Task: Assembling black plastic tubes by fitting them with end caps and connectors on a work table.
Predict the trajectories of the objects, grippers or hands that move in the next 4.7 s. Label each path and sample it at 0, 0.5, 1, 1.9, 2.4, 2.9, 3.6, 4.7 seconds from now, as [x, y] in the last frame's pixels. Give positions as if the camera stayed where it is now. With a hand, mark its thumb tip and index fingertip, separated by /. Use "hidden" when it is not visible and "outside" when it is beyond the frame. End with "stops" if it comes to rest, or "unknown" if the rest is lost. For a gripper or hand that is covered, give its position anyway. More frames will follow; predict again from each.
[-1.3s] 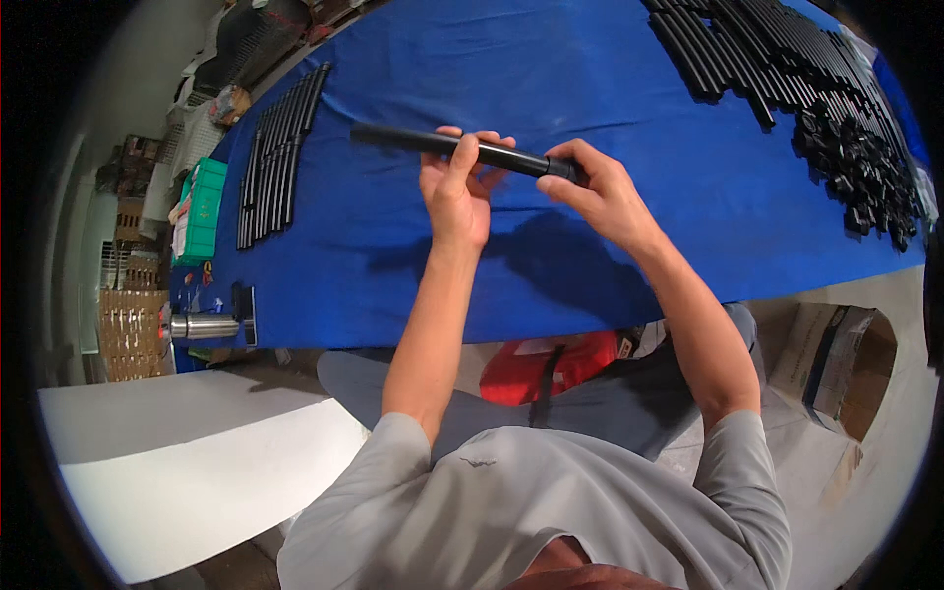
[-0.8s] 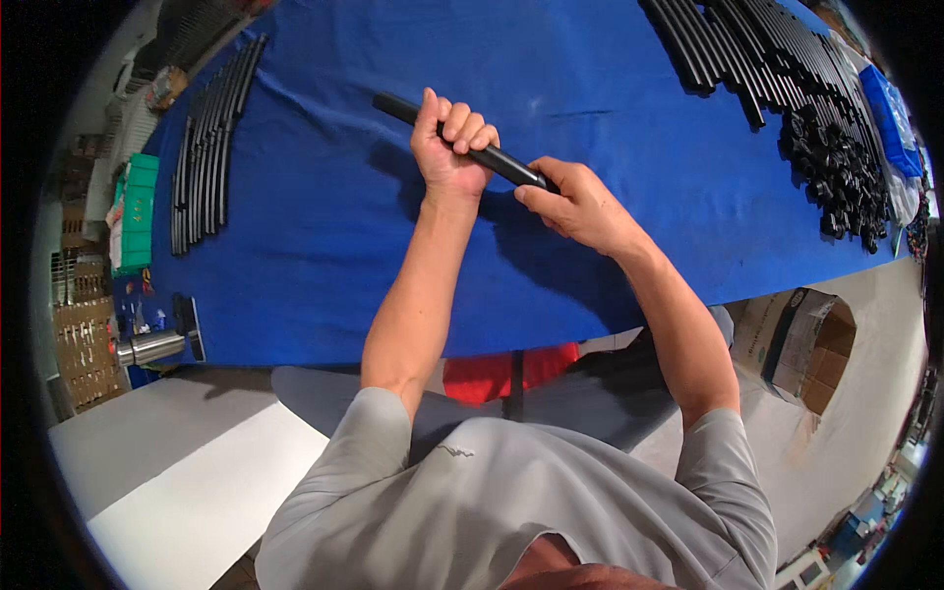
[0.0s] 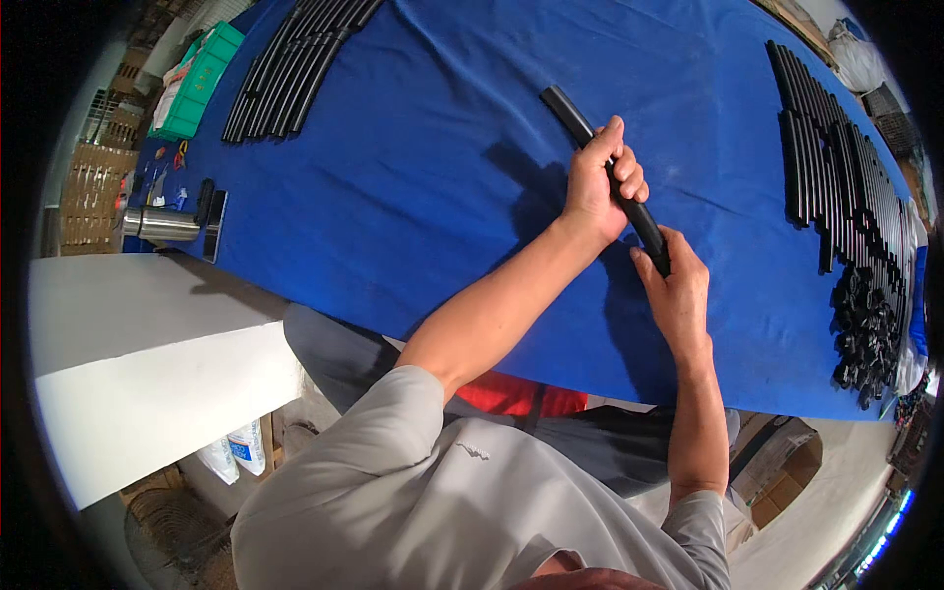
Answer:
black plastic tube: [612, 176] [615, 170] [616, 170] [620, 174] [604, 171] [595, 177] [590, 183] [589, 183]
left hand: [612, 113]/[614, 151] [616, 113]/[615, 150] [618, 115]/[614, 151] [616, 113]/[620, 157] [599, 109]/[602, 150] [587, 108]/[590, 146] [575, 110]/[579, 145] [577, 134]/[584, 155]
right hand: [639, 248]/[656, 229] [642, 250]/[652, 230] [640, 251]/[652, 232] [639, 254]/[638, 251] [629, 250]/[643, 232] [615, 247]/[628, 241] [612, 249]/[626, 246] [624, 244]/[642, 233]

